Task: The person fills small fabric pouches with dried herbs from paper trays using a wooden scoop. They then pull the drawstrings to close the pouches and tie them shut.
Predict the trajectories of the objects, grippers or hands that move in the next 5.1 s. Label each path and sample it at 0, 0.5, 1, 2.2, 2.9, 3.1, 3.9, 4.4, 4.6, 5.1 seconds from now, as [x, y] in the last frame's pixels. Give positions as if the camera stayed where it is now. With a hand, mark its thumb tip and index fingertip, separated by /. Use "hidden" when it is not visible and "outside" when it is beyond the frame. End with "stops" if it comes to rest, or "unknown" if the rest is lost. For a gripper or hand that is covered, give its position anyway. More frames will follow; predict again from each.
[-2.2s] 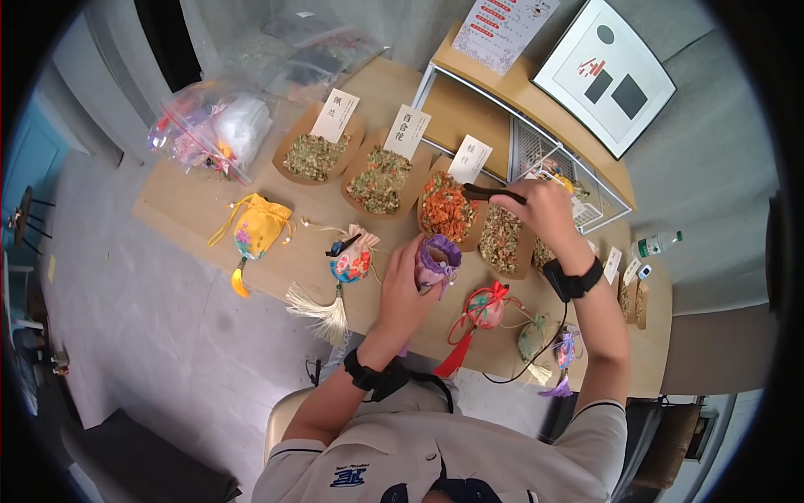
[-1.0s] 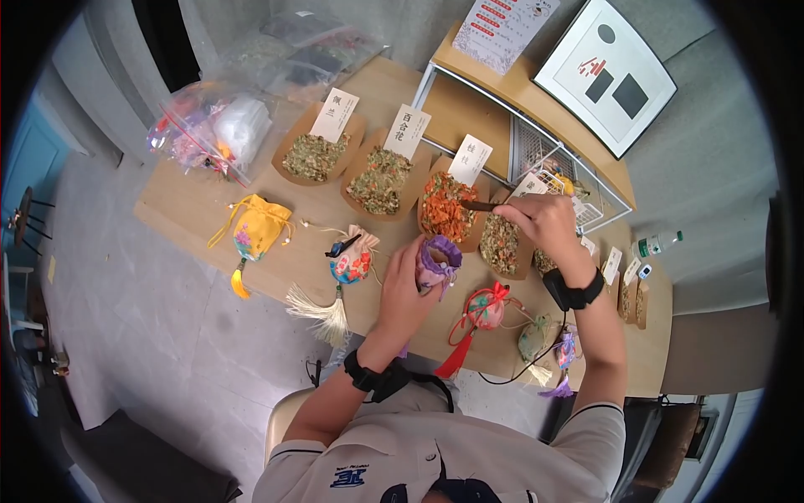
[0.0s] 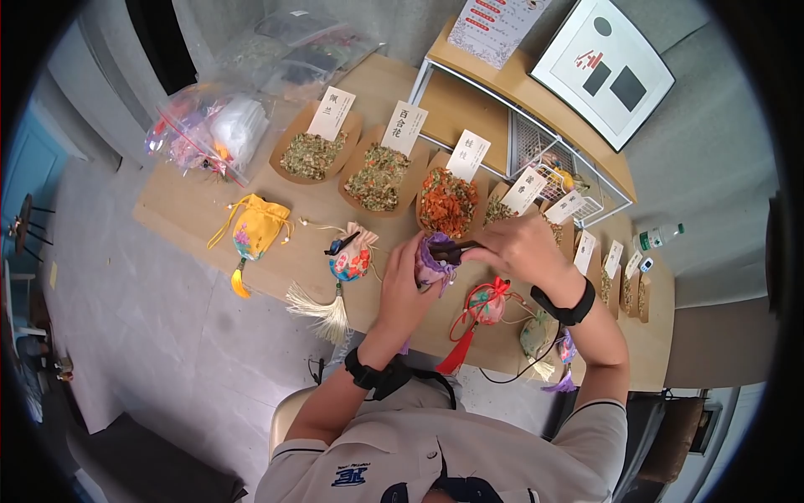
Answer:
dark wooden scoop: [461, 248] [489, 219] [479, 220] [463, 250] [489, 216] [495, 208] [480, 214] [500, 201] [502, 216] [465, 255]
right hand: [466, 257]/[488, 246] [491, 227]/[506, 219] [481, 227]/[497, 221] [475, 257]/[496, 249] [493, 223]/[508, 217] [497, 212]/[511, 211] [482, 218]/[496, 218] [503, 203]/[514, 203] [504, 220]/[517, 220] [467, 261]/[488, 255]

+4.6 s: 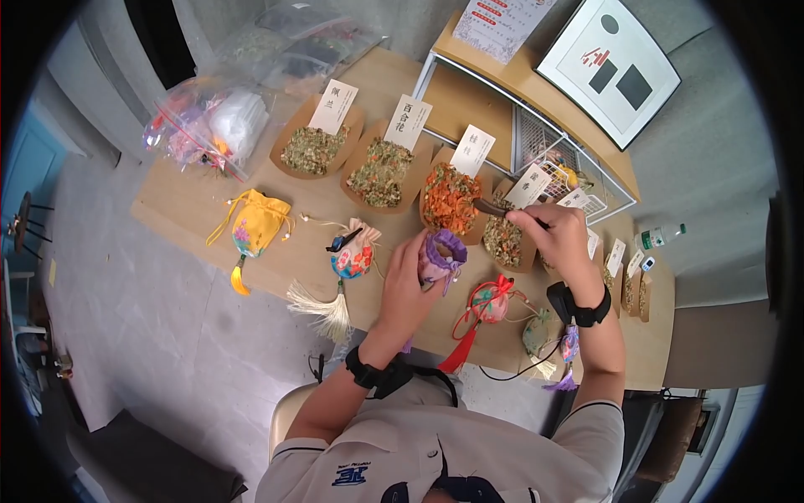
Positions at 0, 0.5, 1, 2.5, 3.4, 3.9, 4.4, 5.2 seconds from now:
dark wooden scoop: [507, 214] [470, 253] [470, 248] [484, 202] [479, 240] [481, 243] [490, 214] [477, 219]
right hand: [510, 218]/[523, 218] [471, 260]/[493, 253] [475, 258]/[492, 245] [486, 206]/[500, 205] [487, 251]/[509, 244] [489, 255]/[504, 240] [494, 223]/[508, 215] [481, 228]/[501, 222]

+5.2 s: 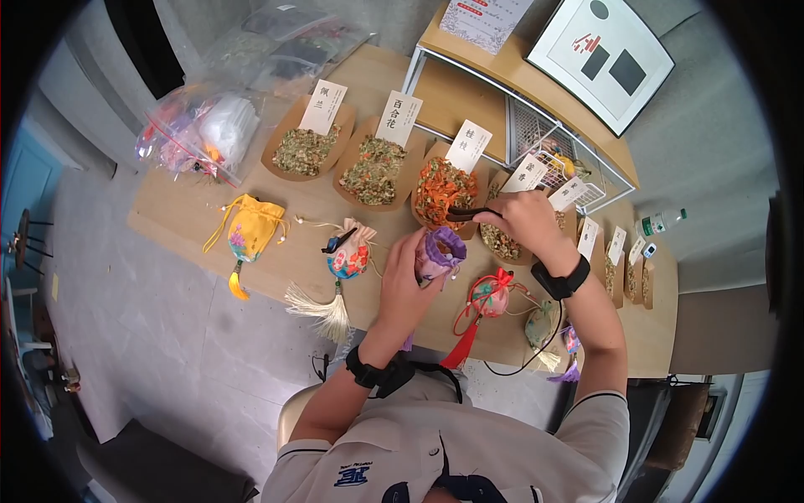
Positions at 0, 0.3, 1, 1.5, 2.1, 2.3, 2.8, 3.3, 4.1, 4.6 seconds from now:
dark wooden scoop: [474, 213] [477, 214] [487, 234] [466, 238] [473, 216] [472, 218] [477, 213] [480, 237] [486, 206] [462, 204]
right hand: [478, 222]/[498, 214] [480, 219]/[497, 216] [493, 241]/[513, 236] [476, 250]/[496, 236] [477, 225]/[493, 214] [477, 225]/[493, 216] [481, 216]/[497, 217] [489, 243]/[504, 232] [487, 218]/[499, 207] [466, 213]/[482, 201]

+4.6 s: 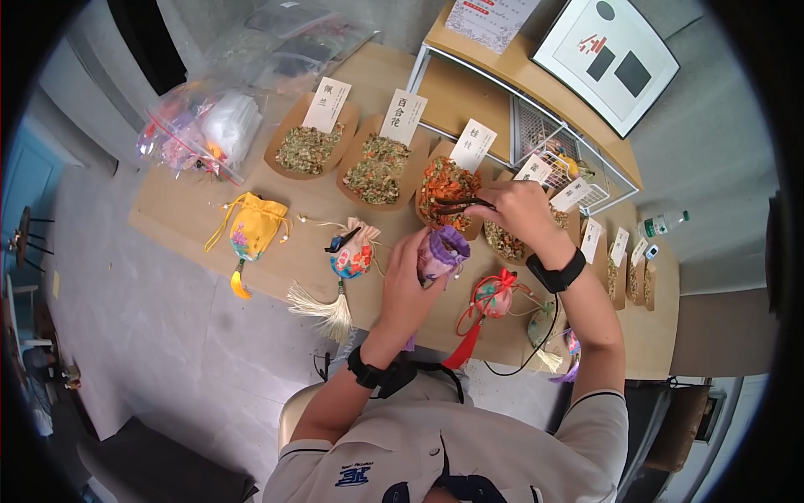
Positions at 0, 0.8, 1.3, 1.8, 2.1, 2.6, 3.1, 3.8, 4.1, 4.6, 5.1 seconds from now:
dark wooden scoop: [466, 204] [489, 210] [477, 235] [486, 182] [479, 187] [474, 194] [491, 189] [469, 244] [490, 189] [469, 181] [461, 184]
right hand: [471, 214]/[487, 201] [493, 217]/[510, 214] [486, 249]/[500, 232] [488, 192]/[502, 183] [481, 196]/[494, 188] [477, 202]/[495, 196] [495, 195]/[506, 195] [468, 259]/[479, 239] [497, 194]/[503, 189] [471, 183]/[484, 183] [462, 190]/[478, 185]

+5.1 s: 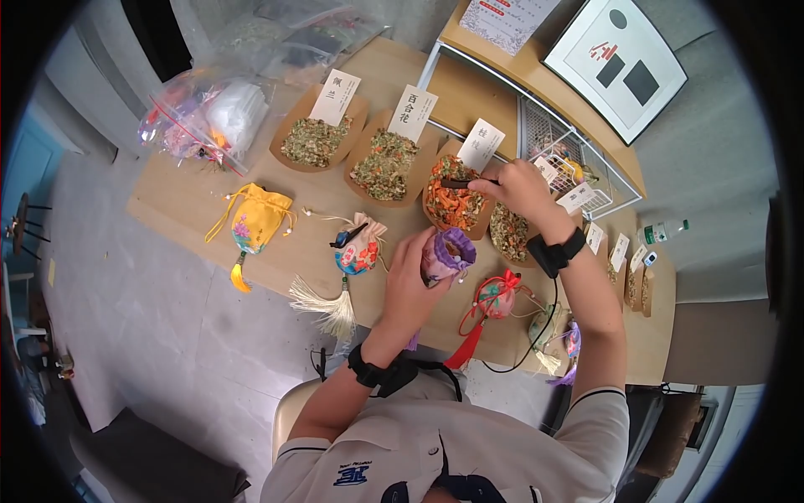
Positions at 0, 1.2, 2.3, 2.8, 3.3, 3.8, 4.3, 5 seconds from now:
dark wooden scoop: [469, 184] [477, 238] [491, 194] [480, 203] [480, 204] [504, 226] [471, 248] [489, 230]
right hand: [470, 190]/[486, 185] [484, 250]/[502, 236] [494, 201]/[509, 195] [483, 214]/[493, 201] [482, 214]/[500, 208] [509, 236]/[521, 225] [478, 260]/[504, 248] [494, 240]/[506, 225]

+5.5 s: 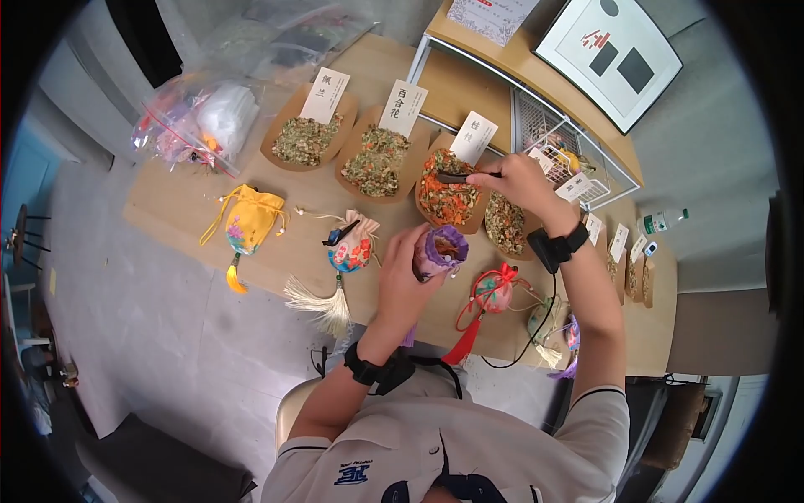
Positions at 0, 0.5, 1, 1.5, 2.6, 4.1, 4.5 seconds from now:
dark wooden scoop: [467, 177] [458, 184] [459, 187] [477, 230] [491, 182] [458, 184] [474, 178]
right hand: [470, 184]/[483, 180] [460, 192]/[478, 183] [465, 194]/[481, 192] [484, 236]/[501, 231] [494, 187]/[508, 184] [460, 187]/[476, 187] [478, 182]/[495, 186]

